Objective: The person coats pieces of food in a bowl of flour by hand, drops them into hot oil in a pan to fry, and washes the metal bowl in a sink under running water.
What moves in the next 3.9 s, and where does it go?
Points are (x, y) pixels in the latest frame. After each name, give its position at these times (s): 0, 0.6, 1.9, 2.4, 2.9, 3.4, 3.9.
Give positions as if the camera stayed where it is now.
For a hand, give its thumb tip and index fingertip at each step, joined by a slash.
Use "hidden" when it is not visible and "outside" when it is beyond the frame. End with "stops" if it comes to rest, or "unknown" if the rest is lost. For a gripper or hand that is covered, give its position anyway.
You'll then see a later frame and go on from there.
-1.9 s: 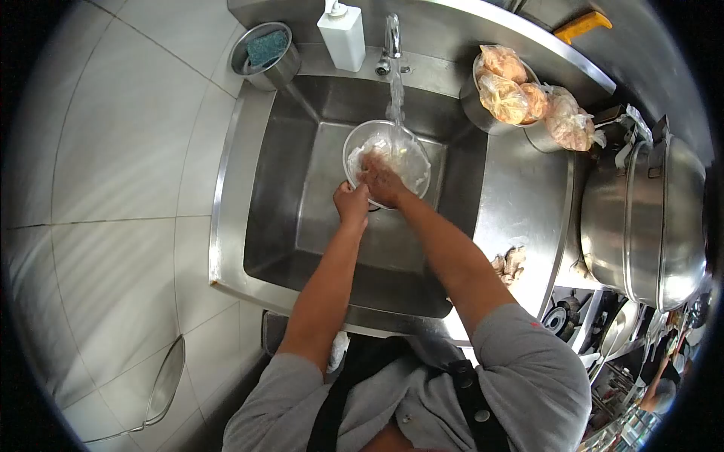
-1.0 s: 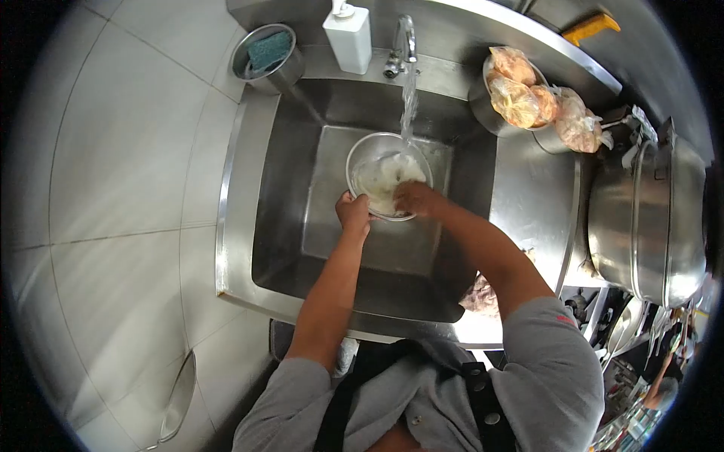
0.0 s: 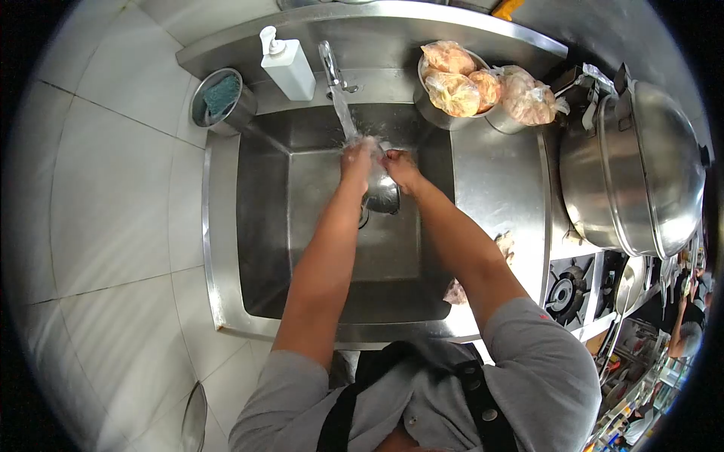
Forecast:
stainless steel bowl: (384, 183) (379, 180) (358, 191) (344, 191) (360, 173) (361, 186) (376, 191)
left hand: (373, 143)/(371, 145) (358, 210)/(358, 199) (345, 221)/(336, 206) (324, 189)/(327, 189) (336, 184)/(341, 188) (346, 214)/(341, 199) (354, 221)/(356, 219)
right hand: (379, 161)/(382, 164) (357, 194)/(362, 187) (346, 206)/(343, 203) (365, 209)/(367, 207) (349, 211)/(348, 208) (361, 208)/(361, 205) (344, 194)/(341, 192)

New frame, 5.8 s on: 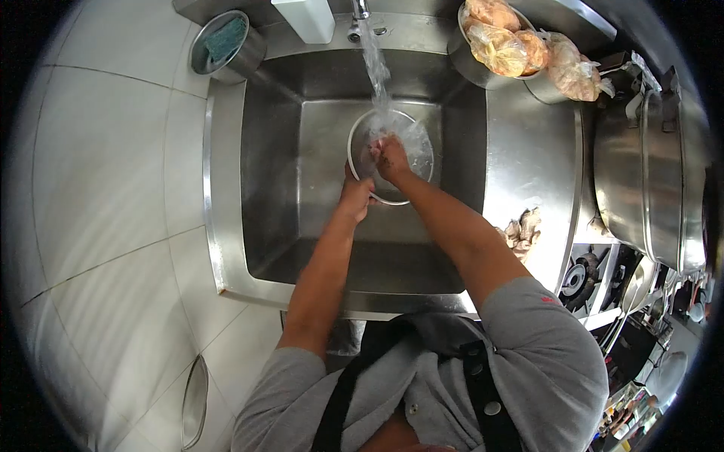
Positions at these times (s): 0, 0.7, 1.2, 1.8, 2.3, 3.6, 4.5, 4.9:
stainless steel bowl: (390, 157) (390, 168) (386, 141) (392, 141) (400, 153) (482, 184) (519, 217) (562, 282)
left hand: (372, 187)/(358, 159) (374, 198)/(358, 172) (393, 120)/(379, 104) (368, 173)/(363, 153) (377, 186)/(372, 165) (365, 30)/(359, 37) (354, 83)/(335, 57) (402, 190)/(366, 179)
right hand: (372, 155)/(370, 153) (372, 162)/(371, 150) (389, 116)/(390, 115) (389, 144)/(394, 139) (370, 171)/(367, 162) (509, 179)/(503, 176) (545, 220)/(544, 218) (579, 259)/(577, 258)

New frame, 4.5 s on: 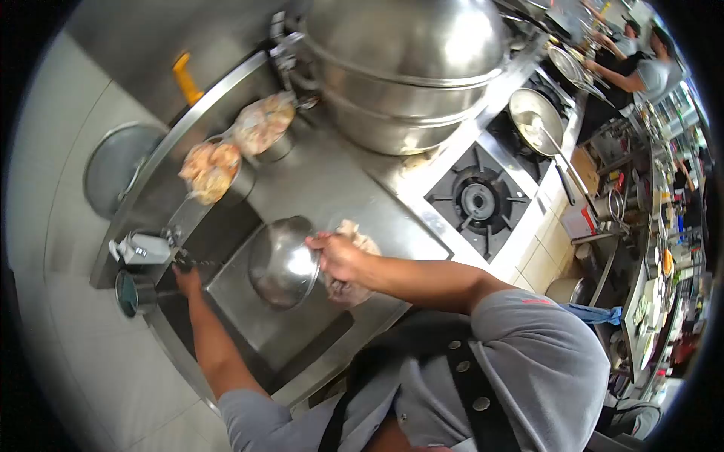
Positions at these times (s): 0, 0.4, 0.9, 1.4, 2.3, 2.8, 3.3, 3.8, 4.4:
stainless steel bowl: (284, 262) (342, 266) (415, 278) (508, 197) (637, 294) (588, 360) (620, 368) hidden hidden
left hand: (193, 266)/(175, 261) (234, 306)/(225, 314) (340, 336)/(336, 314) (527, 263)/(494, 227) (661, 242)/(659, 236) (619, 295)/(616, 290) (602, 323)/(599, 315) (603, 323)/(600, 318) (610, 315)/(607, 314)
right hand: (308, 240)/(310, 239) (353, 232)/(354, 232) (492, 293)/(484, 293) (611, 217)/(574, 197) (633, 316)/(629, 315) (580, 368)/(575, 370) (616, 367)/(614, 367) (620, 351)/(619, 350) (591, 331)/(587, 331)

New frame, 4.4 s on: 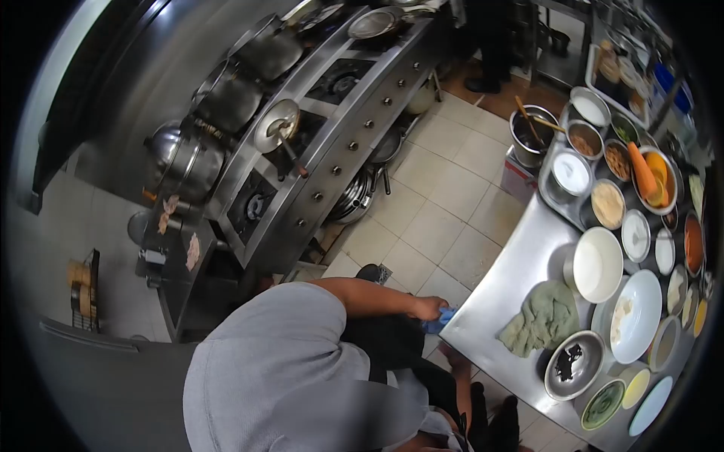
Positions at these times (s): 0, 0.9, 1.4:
frying pan with black handle: (276, 125) (277, 128) (304, 90)
long metal ladle with wooden handle: (287, 148) (293, 151) (312, 113)
blue cloth: (441, 320) (449, 316) (406, 273)
left hand: (441, 320)/(445, 317) (273, 164)/(280, 169) (303, 120)/(301, 120)
right hand: (473, 347)/(473, 347) (427, 296)/(430, 306) (412, 229)/(415, 233)

